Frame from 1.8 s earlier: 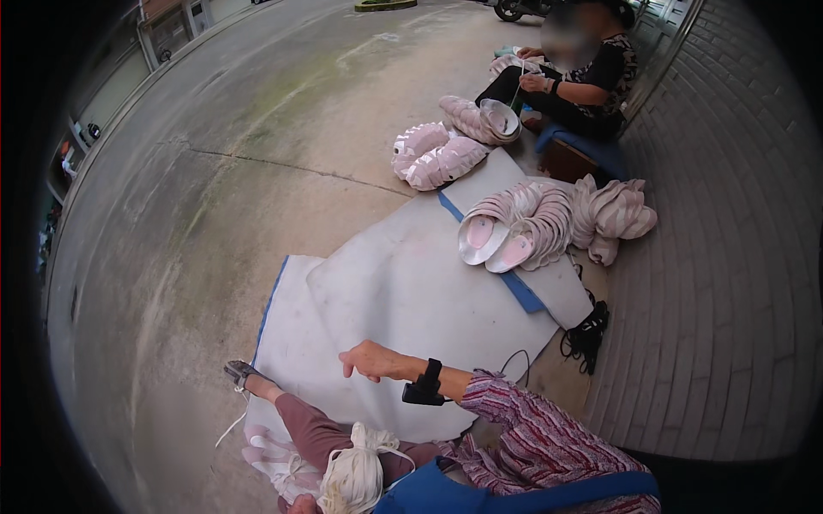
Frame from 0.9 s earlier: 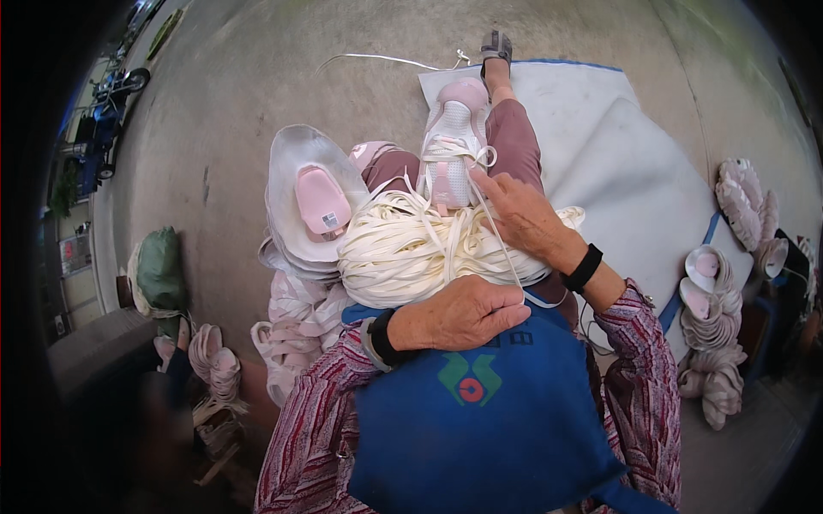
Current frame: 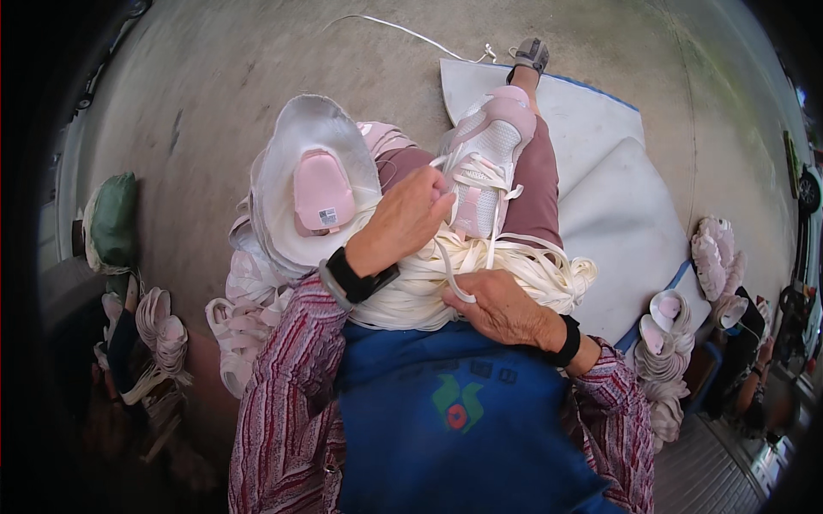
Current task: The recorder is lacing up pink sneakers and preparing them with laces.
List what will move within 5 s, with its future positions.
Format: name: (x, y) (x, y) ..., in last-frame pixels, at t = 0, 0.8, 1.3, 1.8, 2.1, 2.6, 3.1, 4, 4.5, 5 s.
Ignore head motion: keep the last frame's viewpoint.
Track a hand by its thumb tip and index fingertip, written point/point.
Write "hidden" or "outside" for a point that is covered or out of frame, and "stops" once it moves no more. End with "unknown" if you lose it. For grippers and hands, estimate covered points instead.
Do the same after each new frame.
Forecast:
flat white shoelace: (450, 231) (488, 177) (487, 178) (486, 181) (481, 201) (481, 178) (482, 163) (479, 167) (471, 174) (476, 223)
left hand: (449, 200)/(439, 185) (460, 165)/(444, 170) (457, 166)/(445, 171) (464, 167)/(442, 173) (460, 170)/(441, 173) (459, 193)/(439, 187) (468, 168)/(451, 171) (451, 196)/(433, 189) (432, 209)/(425, 210) (447, 253)/(457, 263)
right hand: (464, 289)/(457, 287) (515, 184)/(514, 165) (514, 181)/(516, 176) (505, 213)/(514, 213) (451, 304)/(458, 301) (498, 257)/(509, 259) (498, 180)/(501, 175) (510, 201)/(514, 202) (488, 232)/(480, 220) (488, 233)/(482, 227)

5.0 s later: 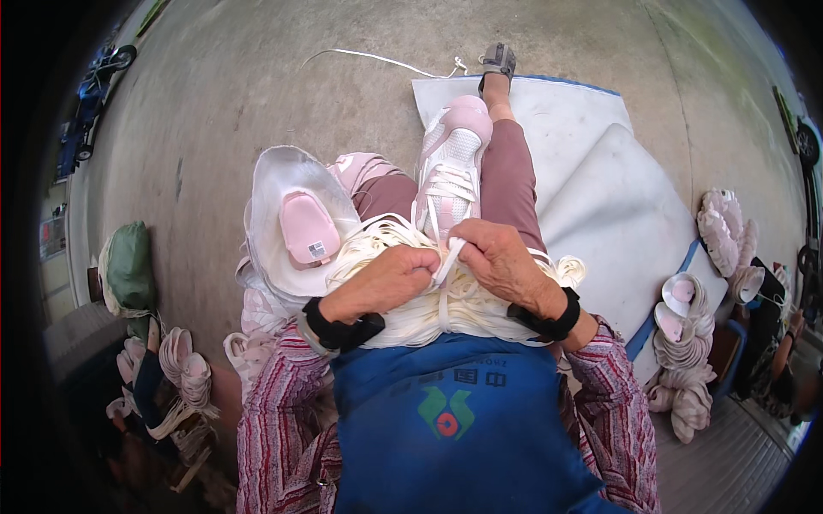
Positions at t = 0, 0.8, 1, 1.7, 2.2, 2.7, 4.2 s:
flat white shoelace: (449, 238) (450, 207) (450, 205) (435, 222) (454, 303) (532, 273) (378, 253)
left hand: (425, 270)/(437, 278) (441, 205)/(421, 213) (438, 201)/(423, 205) (345, 234)/(363, 236) (130, 262)/(129, 223) (357, 212)/(375, 177) (145, 261)/(155, 256)
right hand: (460, 246)/(454, 240) (464, 214)/(475, 213) (468, 217)/(473, 216) (422, 314)/(403, 300) (765, 312)/(738, 285) (662, 315)/(649, 273) (760, 322)/(782, 316)

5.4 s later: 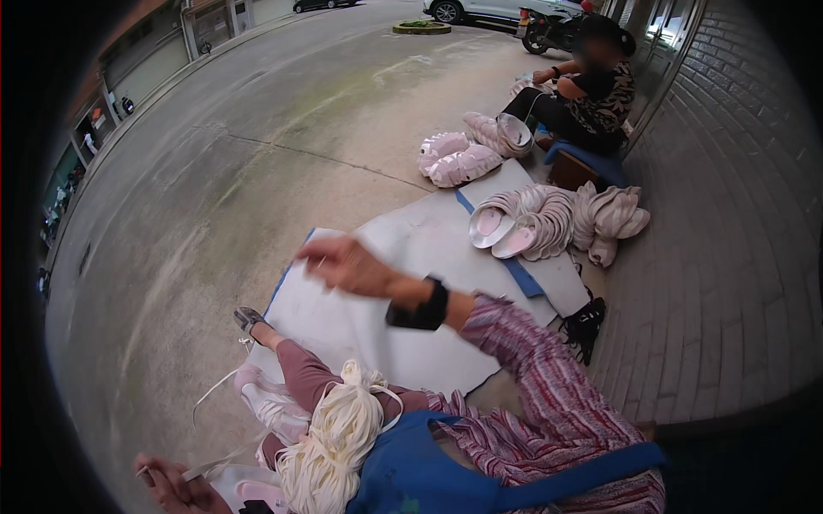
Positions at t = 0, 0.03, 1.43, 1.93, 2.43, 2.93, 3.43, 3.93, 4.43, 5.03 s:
flat white shoelace: (238, 452) (239, 450) (272, 487) (288, 448) (234, 432) (226, 444) (275, 428) (283, 426) (278, 414) (273, 412)
left hand: (156, 472)/(157, 464) (158, 471)/(156, 461) outside (293, 436)/(304, 437) (220, 513)/(221, 506) outside (280, 458)/(287, 457) (293, 445)/(297, 446) (283, 434)/(284, 433) (286, 430)/(281, 427)
right hand: (316, 273)/(301, 265) (302, 322)/(286, 314) (317, 469)/(322, 459) outside/(323, 501) (309, 254)/(303, 274) (296, 228)/(289, 228) (292, 407)/(290, 406) (299, 408)/(298, 405) (293, 412)/(292, 409) (291, 413)/(281, 412)

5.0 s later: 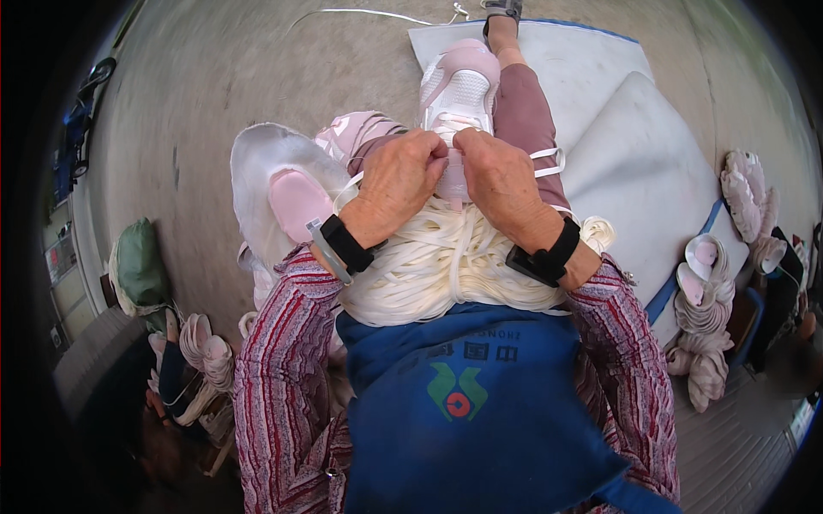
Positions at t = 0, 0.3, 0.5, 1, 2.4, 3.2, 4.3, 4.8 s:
flat white shoelace: (453, 128) (458, 153) (423, 158) (425, 177) (470, 164) (457, 142) (447, 157) (459, 144)
left hand: (440, 163)/(438, 152) (410, 170)/(403, 165) (372, 205)/(364, 201) (416, 170)/(413, 185) (464, 171)/(473, 152) (445, 177)/(438, 180) (413, 160)/(415, 146) (427, 171)/(418, 162)
right hand: (474, 158)/(465, 143) (516, 154)/(513, 137) (466, 179)/(456, 151) (297, 400)/(297, 388) (489, 182)/(482, 173) (483, 164)/(481, 154) (481, 170)/(480, 171) (500, 167)/(500, 168)

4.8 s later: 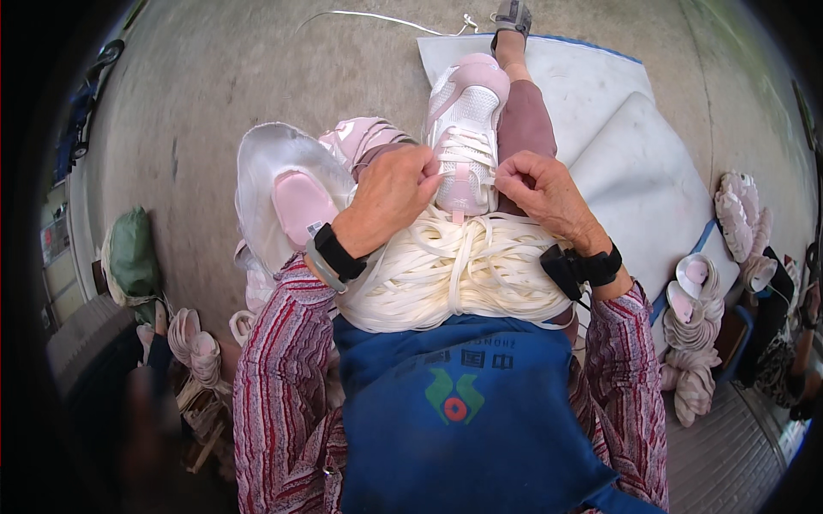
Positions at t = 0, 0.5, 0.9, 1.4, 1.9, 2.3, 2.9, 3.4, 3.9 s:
flat white shoelace: (464, 157) (406, 176) (400, 192) (399, 199) (428, 178) (432, 181) (460, 163) (467, 145) (482, 162)
left hand: (431, 181)/(423, 172) (261, 217)/(258, 222) (293, 256)/(299, 244) (312, 270)/(310, 274) (172, 260)/(191, 284) (172, 220)/(187, 208) (448, 205)/(464, 187) (445, 176)/(442, 170) (470, 170)/(471, 159)
right hand: (503, 182)/(503, 183) (489, 169)/(487, 163) (463, 158)/(465, 154) (448, 165)/(446, 157) (686, 89)/(627, 89) (518, 203)/(528, 209) (465, 219)/(468, 214) (491, 176)/(493, 174) (492, 170)/(491, 160)

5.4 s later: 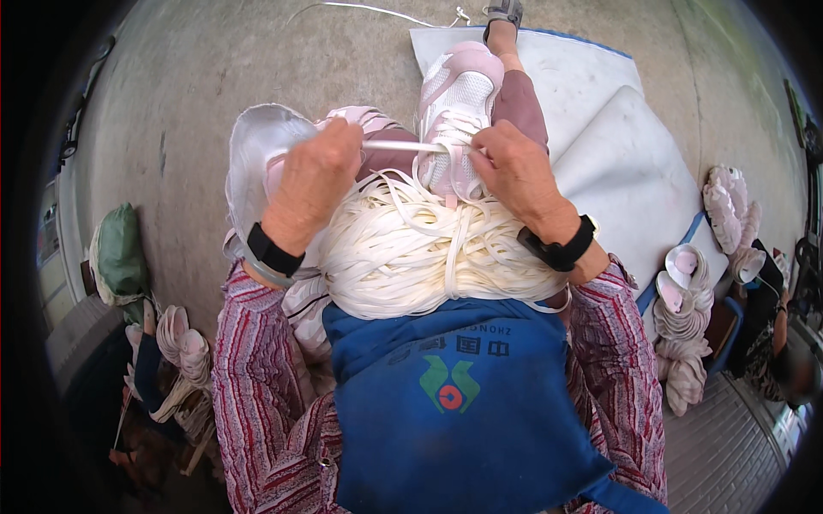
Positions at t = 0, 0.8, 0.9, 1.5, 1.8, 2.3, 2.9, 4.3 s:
flat white shoelace: (435, 146) (456, 150) (457, 150) (460, 167) (445, 164) (413, 165) (459, 132) (458, 132)
left hand: (352, 150)/(348, 147) (450, 184)/(466, 175) (448, 192)/(462, 183) (395, 162)/(396, 169) (422, 164)/(434, 165) (375, 164)/(401, 176) (443, 161)/(441, 154) (446, 157)/(440, 157)
right hand: (474, 153)/(482, 152) (465, 221)/(471, 222) (463, 229)/(468, 229) (583, 158)/(574, 135) (483, 211)/(462, 198) (441, 233)/(416, 213) (471, 153)/(479, 156) (466, 154)/(478, 162)

